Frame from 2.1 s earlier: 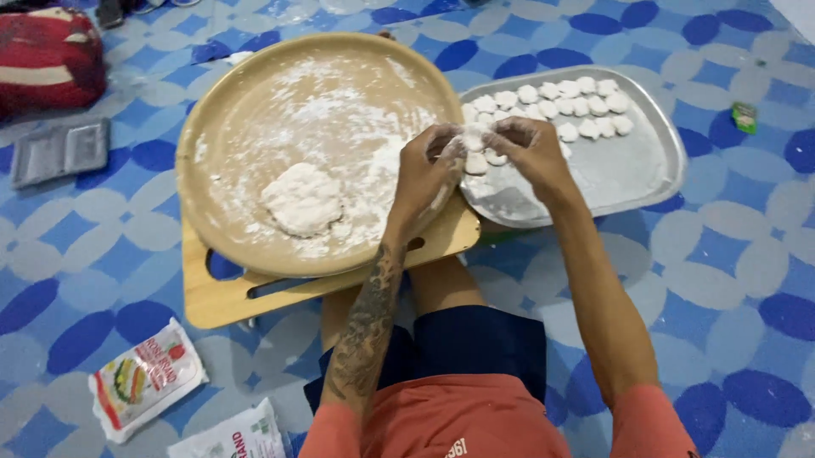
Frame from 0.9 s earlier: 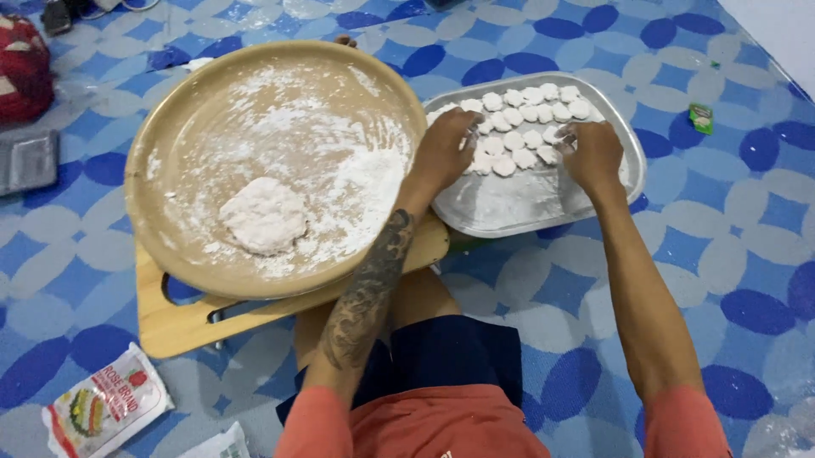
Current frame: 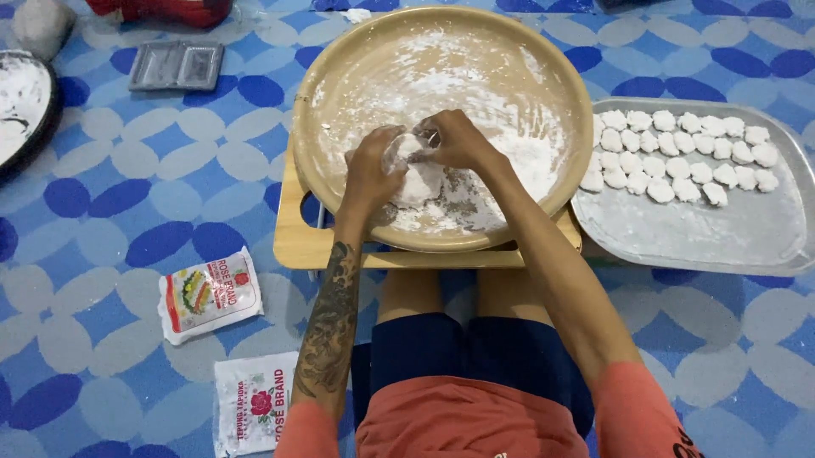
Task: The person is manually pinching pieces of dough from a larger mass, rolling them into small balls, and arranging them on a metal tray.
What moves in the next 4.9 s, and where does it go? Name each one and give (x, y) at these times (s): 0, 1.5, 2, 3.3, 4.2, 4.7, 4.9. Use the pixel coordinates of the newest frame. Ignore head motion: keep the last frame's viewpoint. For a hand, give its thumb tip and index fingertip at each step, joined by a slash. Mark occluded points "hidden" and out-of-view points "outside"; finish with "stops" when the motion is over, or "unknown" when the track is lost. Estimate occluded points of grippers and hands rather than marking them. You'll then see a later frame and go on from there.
small white dough ball: hidden hidden hidden (512, 96) (494, 162) (467, 162) (468, 161)
left hand: (403, 167)/(405, 130) (408, 162)/(410, 148) (408, 165)/(412, 146) (408, 168)/(417, 148) (431, 156)/(435, 135) (462, 170)/(461, 162) (465, 177)/(458, 144)
right hand: (413, 161)/(416, 142) (464, 163)/(469, 149) (444, 160)/(445, 155) (499, 109)/(505, 99) (474, 172)/(482, 157) (476, 159)/(490, 143) (477, 154)/(492, 139)

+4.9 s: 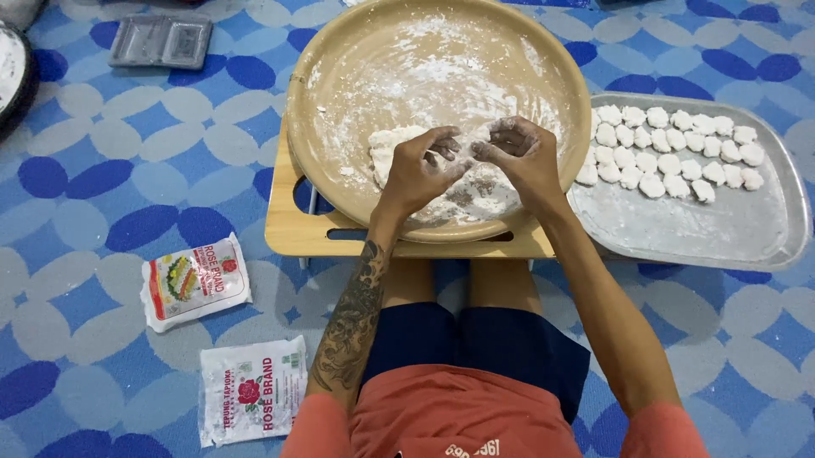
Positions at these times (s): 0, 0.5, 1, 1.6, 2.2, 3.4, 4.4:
small white dough ball: (467, 150) (498, 153) (508, 174) (514, 167) (473, 154) (486, 184) (483, 175)
left hand: (464, 167)/(458, 133) (457, 157)/(457, 132) (454, 155)/(455, 133) (457, 159)/(460, 141) (470, 153)/(466, 143) (459, 151)/(458, 138) (454, 149)/(456, 134)
right hand: (477, 144)/(492, 129) (499, 159)/(506, 139) (509, 176)/(509, 175) (509, 169)/(510, 165) (472, 159)/(482, 149) (484, 195)/(488, 182) (481, 185)/(483, 181)

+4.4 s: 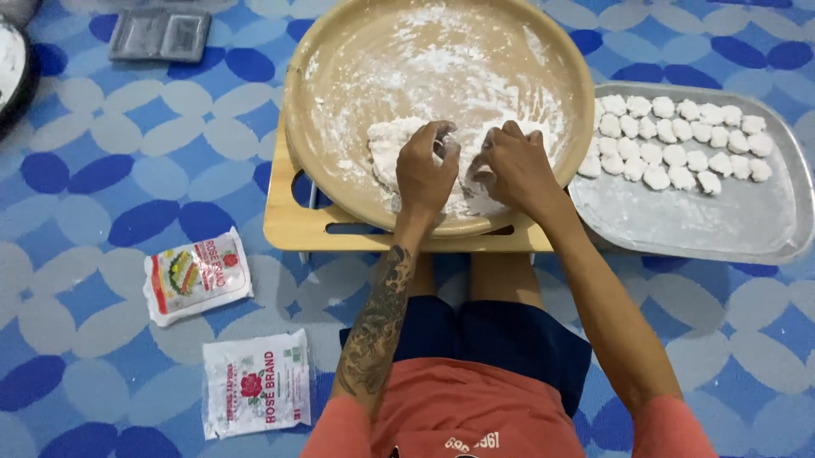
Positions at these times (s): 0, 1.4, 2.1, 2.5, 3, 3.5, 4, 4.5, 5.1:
small white dough ball: (481, 169) (471, 137) (471, 140) (474, 144) (471, 143) (474, 147) (473, 146) (474, 145) (482, 139)
left hand: (451, 142)/(453, 128) (468, 144)/(463, 132) (468, 147)/(462, 128) (467, 143)/(466, 131) (467, 150)/(467, 142) (464, 134)/(466, 131) (465, 134)/(466, 133) (466, 140)/(467, 134) (478, 146)/(473, 132)
right hand: (480, 179)/(481, 175) (469, 137)/(477, 134) (479, 136)/(482, 138) (476, 137)/(480, 139) (479, 135)/(481, 135) (472, 148)/(478, 148) (468, 156)/(481, 144) (460, 158)/(471, 147) (472, 153)/(479, 142)

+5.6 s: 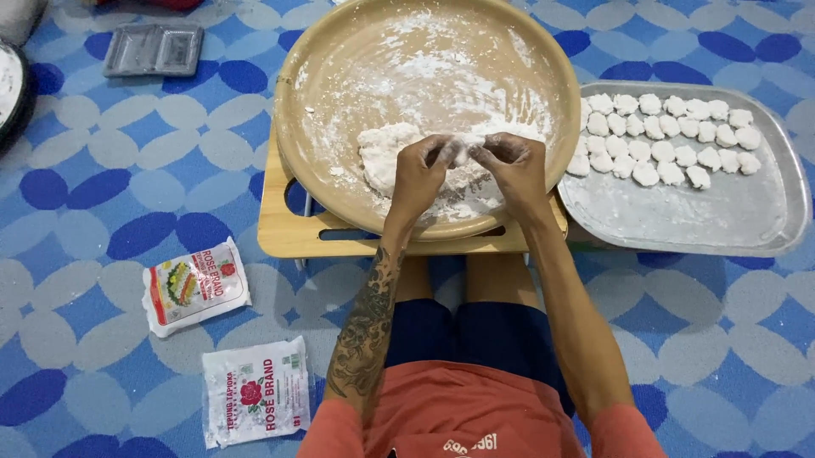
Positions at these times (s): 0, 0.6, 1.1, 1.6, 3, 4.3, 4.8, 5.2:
right hand: (465, 149)/(474, 144) (481, 157)/(461, 148) (471, 151)/(476, 148) (470, 142)/(471, 139) (474, 140)/(478, 137) (458, 150)/(464, 145) (468, 146)/(476, 143) (458, 153)/(469, 147)

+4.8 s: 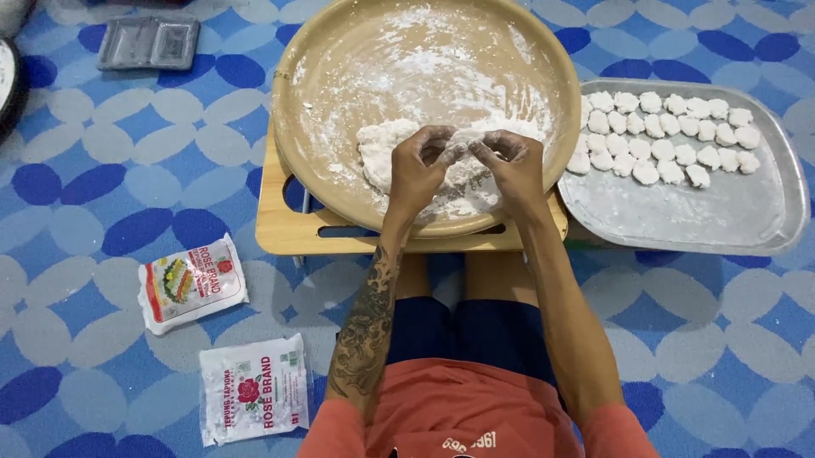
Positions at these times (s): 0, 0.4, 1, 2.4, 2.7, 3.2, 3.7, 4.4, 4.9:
left hand: (462, 148)/(452, 130) (460, 142)/(453, 134) (460, 146)/(453, 134) (460, 140)/(454, 127) (459, 141)/(457, 130) (464, 146)/(459, 132) (468, 153)/(458, 131) (451, 131)/(452, 125) (458, 137)/(452, 123)

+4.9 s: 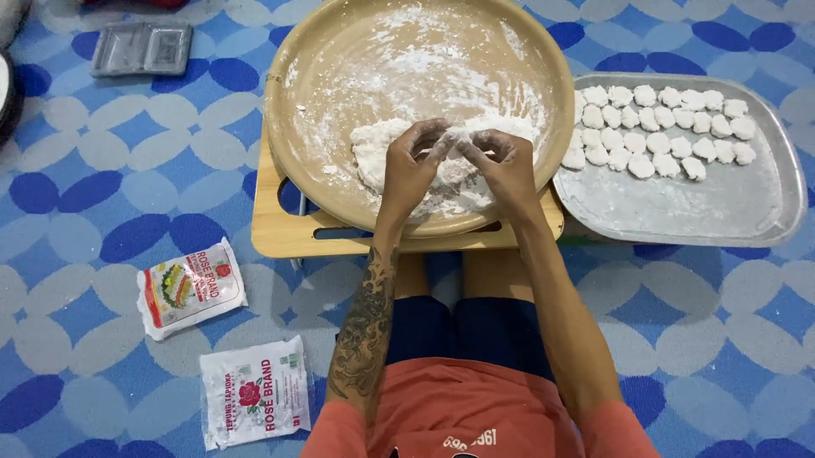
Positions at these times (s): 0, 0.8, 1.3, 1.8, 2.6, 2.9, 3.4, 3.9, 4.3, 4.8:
small white dough ball: (457, 135) (455, 135) (458, 132) (462, 139) (462, 140) (467, 134) (496, 135) (622, 128) (733, 167) (719, 174)
left hand: (452, 136)/(445, 122) (453, 134)/(451, 123) (446, 135)/(449, 126) (452, 138)/(448, 135) (450, 135)/(450, 132) (458, 143)/(454, 138) (445, 126)/(451, 128) (612, 138)/(611, 126) (703, 166)/(708, 163) (679, 173)/(693, 171)
right hand: (457, 146)/(464, 137) (450, 150)/(460, 143) (459, 141)/(470, 134) (454, 147)/(473, 127) (455, 151)/(465, 138) (464, 145)/(476, 136) (496, 131)/(498, 125) (625, 130)/(640, 119) (745, 164)/(758, 164) (727, 173)/(736, 169)

